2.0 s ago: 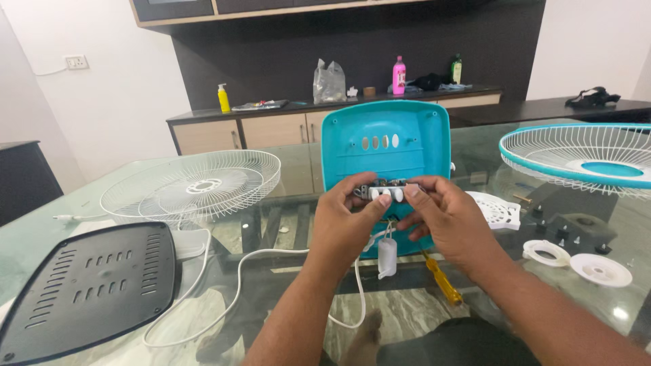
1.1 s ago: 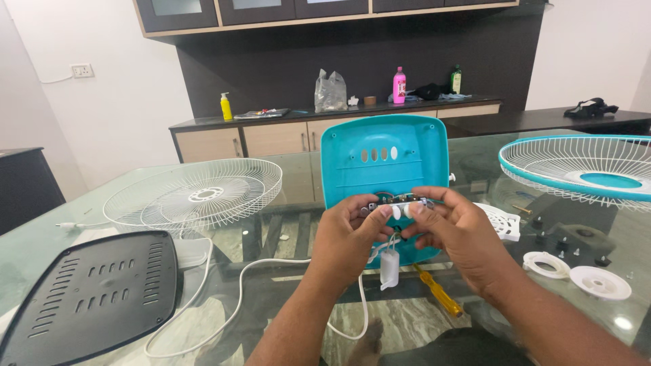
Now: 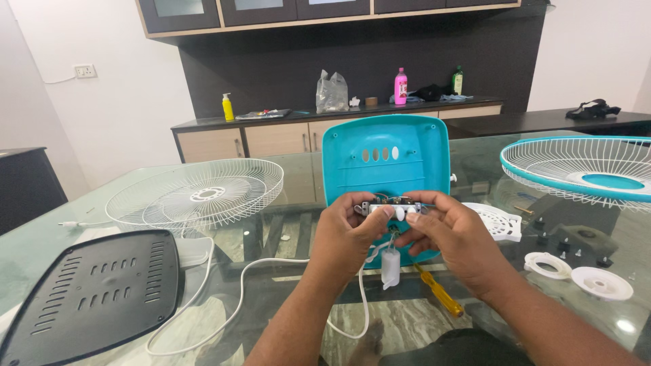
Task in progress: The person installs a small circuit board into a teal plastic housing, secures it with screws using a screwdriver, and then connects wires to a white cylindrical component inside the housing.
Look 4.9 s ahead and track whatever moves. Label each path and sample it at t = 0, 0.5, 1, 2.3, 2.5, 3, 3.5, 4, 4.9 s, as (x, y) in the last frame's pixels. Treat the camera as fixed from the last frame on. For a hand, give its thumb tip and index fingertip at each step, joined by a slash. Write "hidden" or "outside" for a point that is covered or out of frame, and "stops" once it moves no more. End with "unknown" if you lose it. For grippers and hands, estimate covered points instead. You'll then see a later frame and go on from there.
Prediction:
right hand: (416, 216)/(405, 204) (426, 207)/(411, 205) (412, 215)/(409, 208) (415, 212)/(416, 204) (416, 212)/(414, 205) (425, 211)/(411, 206) (418, 214)/(408, 206) (422, 209)/(409, 207) (405, 221)/(406, 208)

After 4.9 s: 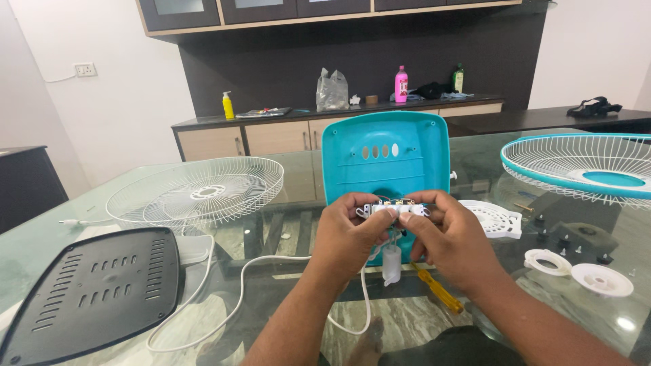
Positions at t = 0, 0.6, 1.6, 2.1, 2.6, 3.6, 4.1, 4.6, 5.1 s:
left hand: (391, 210)/(381, 202) (382, 206)/(387, 203) (393, 214)/(390, 200) (383, 204)/(386, 201) (378, 193)/(388, 211) (378, 210)/(384, 197) (381, 213)/(379, 195) (367, 222)/(383, 185) (364, 220)/(373, 184)
right hand: (407, 219)/(408, 206) (426, 207)/(410, 204) (410, 213)/(409, 204) (420, 207)/(410, 205) (422, 201)/(410, 213) (409, 213)/(412, 192) (409, 212)/(412, 194) (406, 220)/(408, 188) (408, 221)/(407, 183)

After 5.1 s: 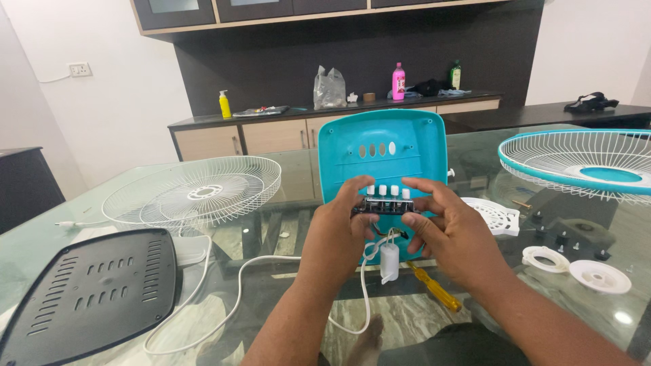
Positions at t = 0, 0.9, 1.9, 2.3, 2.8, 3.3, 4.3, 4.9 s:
black switch board with white buttons: (388, 204) (392, 207) (392, 206) (407, 202) (385, 203) (387, 207) stops
left hand: (362, 219)/(371, 182) (368, 222)/(376, 187) (375, 222)/(375, 181) (427, 232)/(394, 185) (375, 200)/(370, 183) (354, 191)/(380, 186) (363, 223)/(376, 195) (382, 232)/(377, 188)
right hand: (406, 220)/(405, 181) (402, 219)/(405, 182) (400, 219)/(410, 186) (400, 221)/(408, 176) (399, 215)/(422, 165) (404, 219)/(401, 195) (409, 217)/(403, 188) (408, 217)/(405, 191)

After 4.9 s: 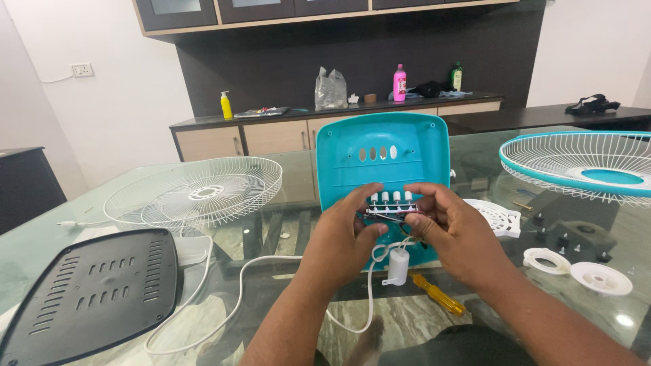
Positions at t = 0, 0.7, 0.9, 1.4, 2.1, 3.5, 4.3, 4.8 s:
black switch board with white buttons: (391, 208) (390, 207) (395, 209) (397, 211) (419, 214) (410, 204) (405, 178) (398, 162)
left hand: (383, 234)/(378, 189) (376, 218)/(374, 177) (378, 222)/(385, 179) (381, 228)/(386, 180) (354, 214)/(347, 206) (339, 208)/(343, 204) (358, 201)/(309, 163) (376, 175)/(344, 124)
right hand: (409, 219)/(407, 193) (397, 230)/(405, 189) (392, 228)/(402, 195) (397, 233)/(404, 192) (423, 222)/(417, 207) (408, 214)/(422, 193) (410, 189)/(414, 163) (404, 167)/(404, 147)

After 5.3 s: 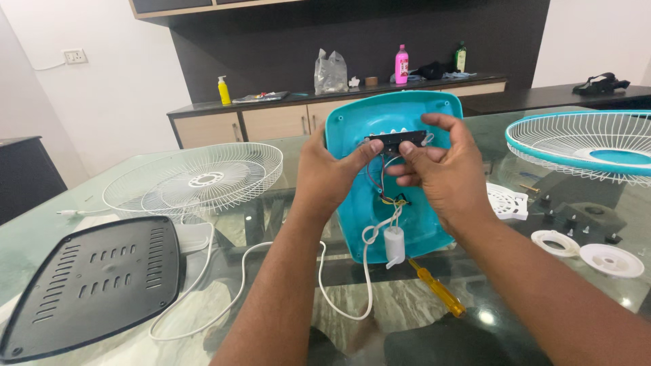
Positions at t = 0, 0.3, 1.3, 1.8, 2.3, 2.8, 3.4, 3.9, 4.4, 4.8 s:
left hand: (378, 146)/(361, 132) (376, 144)/(360, 140) (378, 155)/(355, 144) (373, 151)/(356, 143) (372, 153)/(356, 148) (375, 150)/(357, 142) (378, 144)/(361, 145) (377, 145)/(360, 143) (377, 145)/(359, 142) (376, 149)/(360, 148)
right hand: (406, 146)/(424, 121) (405, 146)/(431, 135) (416, 138)/(418, 133) (414, 138)/(419, 131) (414, 138)/(419, 129) (414, 139)/(413, 124) (412, 140)/(413, 123) (413, 139)/(423, 131) (413, 142)/(423, 132) (441, 162)/(444, 152)

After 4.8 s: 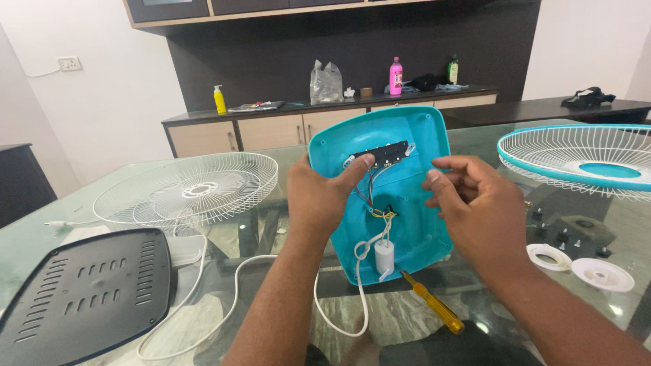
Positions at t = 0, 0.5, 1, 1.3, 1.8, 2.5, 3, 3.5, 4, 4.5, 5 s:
small metal screw: hidden hidden hidden hidden hidden (483, 171) (431, 155) (408, 151) stops
right hand: (433, 177)/(435, 167) (560, 232)/(564, 225) (635, 250)/(630, 251) (629, 266)/(625, 274) (637, 243)/(644, 256) (499, 179)/(489, 174) (439, 161)/(439, 159) (412, 154)/(412, 152) (415, 152)/(414, 151) stops

